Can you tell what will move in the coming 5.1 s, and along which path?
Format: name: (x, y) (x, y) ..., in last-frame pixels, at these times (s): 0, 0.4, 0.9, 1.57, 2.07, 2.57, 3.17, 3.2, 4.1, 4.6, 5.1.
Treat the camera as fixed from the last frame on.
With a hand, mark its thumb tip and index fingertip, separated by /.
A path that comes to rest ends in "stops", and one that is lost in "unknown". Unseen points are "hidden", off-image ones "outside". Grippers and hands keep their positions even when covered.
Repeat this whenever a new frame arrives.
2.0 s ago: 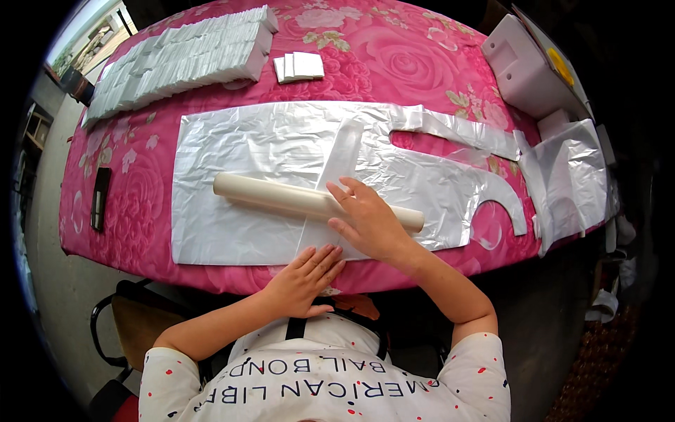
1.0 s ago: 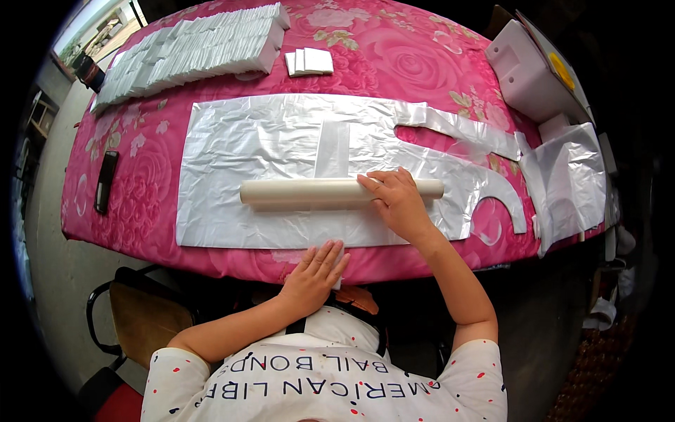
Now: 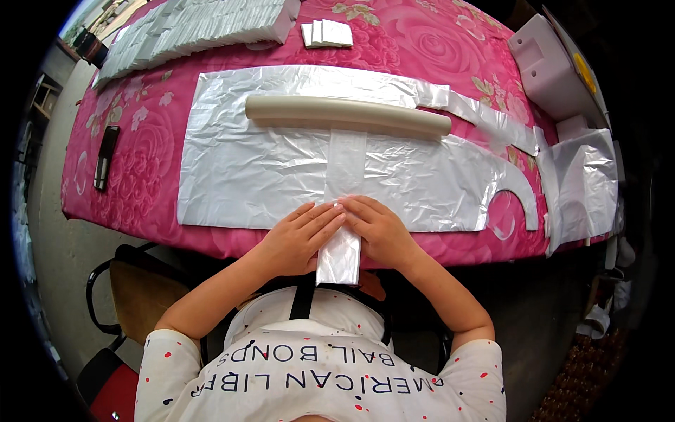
folded white plastic apron: (344, 193) (347, 181) (350, 168) (349, 157) (347, 208) (341, 176) (343, 171) (345, 170) (338, 174) (297, 223) (260, 269)
left hand: (325, 250)/(341, 221) (337, 210)/(335, 181) (351, 221)/(345, 178) (332, 195)/(344, 173) (326, 240)/(343, 211) (327, 192)/(313, 157) (340, 200)/(341, 162) (344, 201)/(346, 165) (337, 219)/(319, 171) (265, 275)/(274, 275) (252, 284)/(251, 274)
right hand: (357, 228)/(342, 212) (362, 198)/(358, 194) (356, 183)/(359, 189) (367, 179)/(351, 163) (365, 217)/(350, 208) (357, 179)/(362, 184) (354, 174)/(366, 188) (354, 174)/(365, 188) (352, 188)/(358, 168) (242, 266)/(245, 218) (281, 266)/(278, 254)

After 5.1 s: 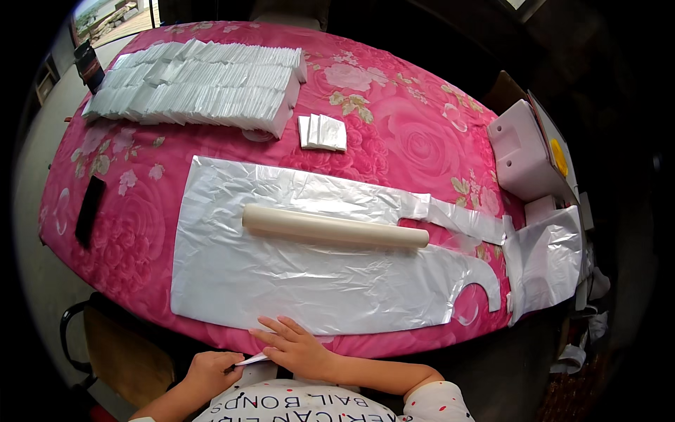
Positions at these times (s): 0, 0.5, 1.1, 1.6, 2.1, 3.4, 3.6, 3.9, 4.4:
beige rolling tube: (335, 229) (335, 229) (335, 229) (335, 229) (335, 229) (340, 258) (380, 288) (375, 279) (376, 277)
folded white plastic apron: (253, 360) (342, 130) (356, 140) stops
thin white plastic apron: (311, 253) (311, 253) (311, 253) (311, 253) (311, 253) (311, 253) (311, 253) (311, 253) (343, 258)
left hand: (243, 368)/(240, 359) (246, 364)/(246, 352) (250, 364)/(250, 352) (252, 369)/(254, 356) (269, 371)/(274, 359) (285, 366)/(291, 357) (320, 348)/(330, 331) (374, 312)/(384, 276) (381, 312)/(391, 274)
right hand: (270, 357)/(268, 347) (348, 137)/(349, 140) (333, 165)/(336, 165) (354, 351)/(352, 350) (452, 239)/(459, 228) (370, 292)/(372, 252) (371, 325)/(394, 289) (379, 302)/(393, 273) (481, 276)/(485, 269)

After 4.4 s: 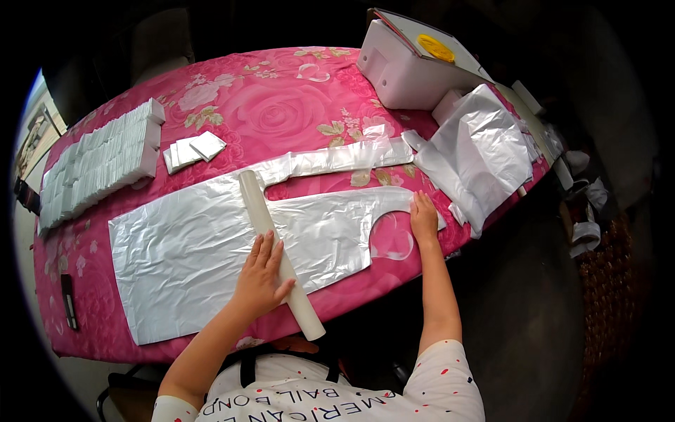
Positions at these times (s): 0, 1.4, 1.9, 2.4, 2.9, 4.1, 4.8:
beige rolling tube: (274, 251) (287, 248) (292, 251) (291, 258) (302, 261) stops
thin white plastic apron: (248, 248) (234, 247) (215, 256) (216, 252) (208, 254) (198, 256) (209, 251)
left hand: (291, 281)/(280, 242) (158, 277)/(158, 269) (261, 263)/(255, 237) (278, 274)/(267, 243) (278, 274)/(269, 244) (280, 274)/(269, 243) (232, 186)/(253, 193)
right hand: (410, 203)/(413, 193) (429, 231)/(442, 217) (306, 333)/(324, 325) (290, 294)/(317, 299) (285, 169)/(280, 171) (207, 311)/(189, 295) (298, 287)/(291, 261)

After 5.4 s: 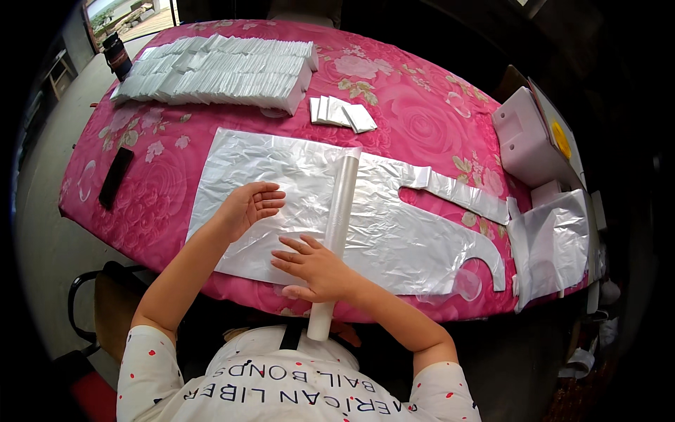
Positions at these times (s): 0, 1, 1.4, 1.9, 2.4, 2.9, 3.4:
beige rolling tube: (335, 239) (274, 228) (236, 221) (252, 232) (287, 237) (283, 273) (275, 295)
thin white plastic apron: (301, 209) (245, 217) (225, 207) (245, 216) (289, 224) (297, 257) (293, 274)
left hand: (261, 182)/(277, 188) (200, 297)/(208, 287) (211, 299)/(195, 275) (217, 323)/(238, 303) (254, 338)/(267, 314) (264, 315)/(266, 307) (250, 338)/(264, 332)
right hand: (288, 291)/(278, 261) (255, 222)/(249, 197) (209, 203)/(204, 171) (235, 195)/(244, 185) (287, 185)/(297, 177) (304, 219)/(318, 215) (360, 207)/(355, 208)

